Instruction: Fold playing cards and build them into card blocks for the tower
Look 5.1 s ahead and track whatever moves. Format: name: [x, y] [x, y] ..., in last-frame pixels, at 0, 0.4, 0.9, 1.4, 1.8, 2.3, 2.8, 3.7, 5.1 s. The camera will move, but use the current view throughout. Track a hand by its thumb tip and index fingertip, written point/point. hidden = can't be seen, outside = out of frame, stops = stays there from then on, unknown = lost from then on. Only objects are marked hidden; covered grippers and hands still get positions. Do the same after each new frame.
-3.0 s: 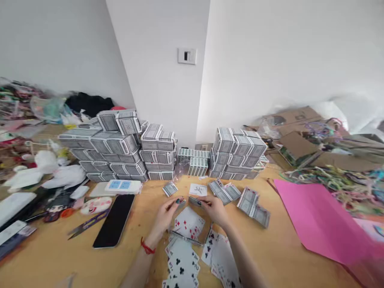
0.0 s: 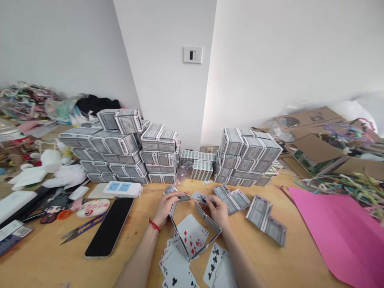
folded joker playing card: [199, 197] [195, 199] [209, 191] [202, 203] [201, 203] [195, 202] [196, 205] [195, 204] [193, 208]
right hand: [206, 199]/[203, 200] [204, 201]/[201, 203] [213, 195]/[213, 198] [209, 209]/[206, 212] [211, 206]/[207, 211] [208, 203]/[201, 206] [210, 208]/[199, 205] [210, 209]/[199, 207] [206, 214]/[201, 216]

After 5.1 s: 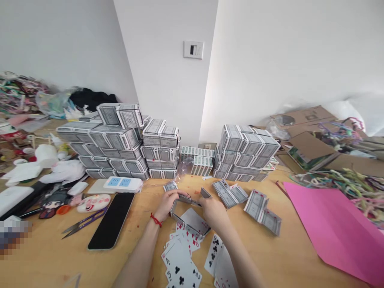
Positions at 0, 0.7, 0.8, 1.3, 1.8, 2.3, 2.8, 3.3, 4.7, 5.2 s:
linked band of folded playing cards: [191, 216] [194, 219] [195, 219] [196, 220] [195, 216] [200, 213] [201, 213] [201, 214] [196, 218] [200, 218]
left hand: [179, 197]/[186, 196] [183, 202]/[189, 202] [183, 203]/[189, 203] [184, 203]/[189, 202] [183, 198]/[188, 196] [182, 198]/[187, 198] [183, 199]/[185, 201] [185, 200]/[188, 202] [184, 204]/[189, 199] [197, 202]/[190, 196]
right hand: [206, 207]/[201, 210] [204, 207]/[198, 211] [202, 207]/[198, 211] [199, 204]/[198, 211] [210, 200]/[203, 199] [196, 199]/[194, 191] [193, 203]/[189, 201] [193, 203]/[191, 203] [201, 204]/[197, 201] [208, 200]/[205, 201]

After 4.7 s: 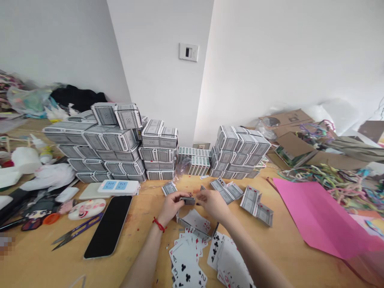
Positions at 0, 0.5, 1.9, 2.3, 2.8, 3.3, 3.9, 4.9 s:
left hand: [184, 203]/[189, 198] [197, 201]/[190, 195] [194, 199]/[189, 206] [194, 200]/[188, 207] [193, 194]/[196, 199] [191, 194]/[193, 198] [190, 195]/[191, 200] [192, 197]/[193, 198]
right hand: [201, 202]/[197, 200] [207, 198]/[204, 200] [214, 200]/[204, 201] [213, 199]/[203, 199] [212, 195]/[200, 193] [210, 194]/[199, 193] [207, 194]/[198, 193] [206, 195]/[197, 195]

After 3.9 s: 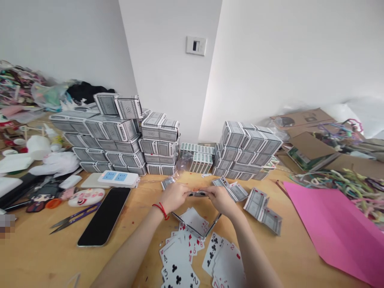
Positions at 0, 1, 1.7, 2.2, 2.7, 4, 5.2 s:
linked band of folded playing cards: [197, 213] [196, 215] [198, 212] [198, 211] [196, 200] [200, 202] [201, 205]
left hand: [188, 192]/[189, 198] [190, 195]/[192, 196] [186, 193]/[192, 196] [184, 188]/[191, 190] [190, 189]/[193, 177] [196, 198]/[199, 192] [195, 198]/[191, 194]
right hand: [206, 192]/[197, 191] [205, 193]/[196, 193] [209, 193]/[200, 194] [205, 191]/[198, 192] [207, 193]/[206, 179] [206, 203]/[204, 187] [210, 206]/[208, 190]

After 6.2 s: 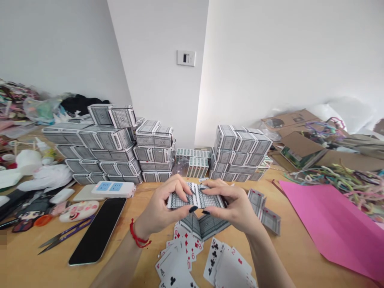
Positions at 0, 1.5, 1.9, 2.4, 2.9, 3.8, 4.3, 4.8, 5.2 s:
linked band of folded playing cards: [198, 210] [197, 212] [200, 206] [196, 208] [199, 215] [187, 199] [192, 198] [193, 201] [196, 202]
left hand: [193, 205]/[183, 205] [191, 204]/[189, 197] [184, 197]/[185, 166] [170, 191]/[182, 173] [174, 195]/[190, 183] [166, 176]/[175, 165] [167, 181]/[179, 171] [170, 175]/[181, 168] [169, 178]/[182, 170]
right hand: [205, 212]/[202, 194] [203, 210]/[200, 194] [212, 177]/[206, 176] [208, 184]/[198, 181] [208, 200]/[203, 201] [206, 194]/[200, 180] [220, 175]/[208, 172] [225, 185]/[216, 172] [233, 182]/[217, 174]

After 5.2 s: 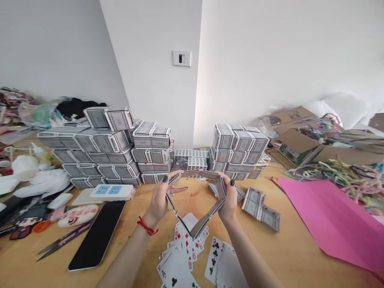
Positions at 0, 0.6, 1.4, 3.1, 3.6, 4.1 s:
linked band of folded playing cards: [195, 202] [194, 210] [191, 205] [190, 214] stops
left hand: [167, 179]/[181, 171] [164, 182]/[185, 181] [171, 190]/[182, 186] [171, 187]/[183, 194] stops
right hand: [232, 181]/[215, 173] [229, 181]/[209, 183] [217, 182]/[202, 184] [212, 187]/[200, 193] [211, 186]/[197, 193] [210, 186]/[195, 194]

